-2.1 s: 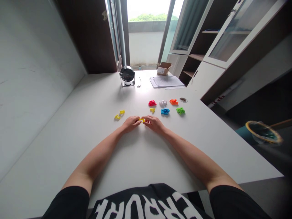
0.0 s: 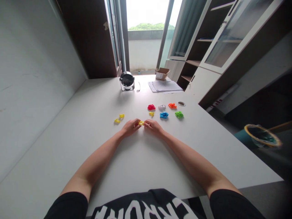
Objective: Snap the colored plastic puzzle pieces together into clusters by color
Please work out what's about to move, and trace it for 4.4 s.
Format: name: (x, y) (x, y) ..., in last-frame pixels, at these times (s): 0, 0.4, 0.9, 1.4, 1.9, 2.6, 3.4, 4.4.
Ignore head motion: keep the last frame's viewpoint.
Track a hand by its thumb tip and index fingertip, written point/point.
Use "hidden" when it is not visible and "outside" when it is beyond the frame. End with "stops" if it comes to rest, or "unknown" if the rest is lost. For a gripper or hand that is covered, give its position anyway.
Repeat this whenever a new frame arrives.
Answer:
yellow plastic puzzle piece: (141, 123) (141, 124) (142, 124) (142, 124) (142, 124) (143, 123) (142, 123) (151, 118)
left hand: (141, 126)/(141, 124) (141, 125)/(139, 127) (142, 125)/(139, 128) (141, 127)/(142, 125) (141, 125)/(139, 126) (140, 125)/(141, 123) (141, 125)/(141, 123) (129, 120)/(129, 115)
right hand: (144, 124)/(145, 127) (144, 126)/(142, 121) (144, 126)/(144, 127) (144, 124)/(144, 127) (143, 126)/(143, 124) (145, 122)/(145, 127) (144, 124)/(143, 122) (152, 120)/(153, 119)

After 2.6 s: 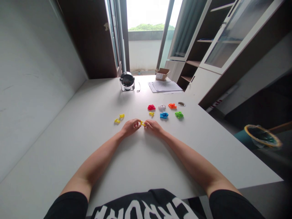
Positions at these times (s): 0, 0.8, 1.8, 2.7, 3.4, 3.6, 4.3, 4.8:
yellow plastic puzzle piece: (143, 123) (142, 123) (151, 118) stops
yellow plastic puzzle piece: (122, 116) (122, 116) (122, 115) (131, 117) (134, 122) (136, 123) (141, 123) (143, 124)
left hand: (140, 125)/(141, 124) (141, 125)/(141, 123) (130, 120)/(129, 115) (130, 121)/(134, 118) (134, 123)/(138, 119) (136, 125)/(139, 122) (139, 125)/(140, 122) (140, 126)/(140, 125)
right hand: (145, 123)/(145, 127) (144, 124)/(143, 122) (152, 120)/(154, 119) (151, 121)/(150, 119) (148, 123)/(146, 122) (147, 123)/(145, 121) (145, 125)/(144, 123) (145, 126)/(143, 124)

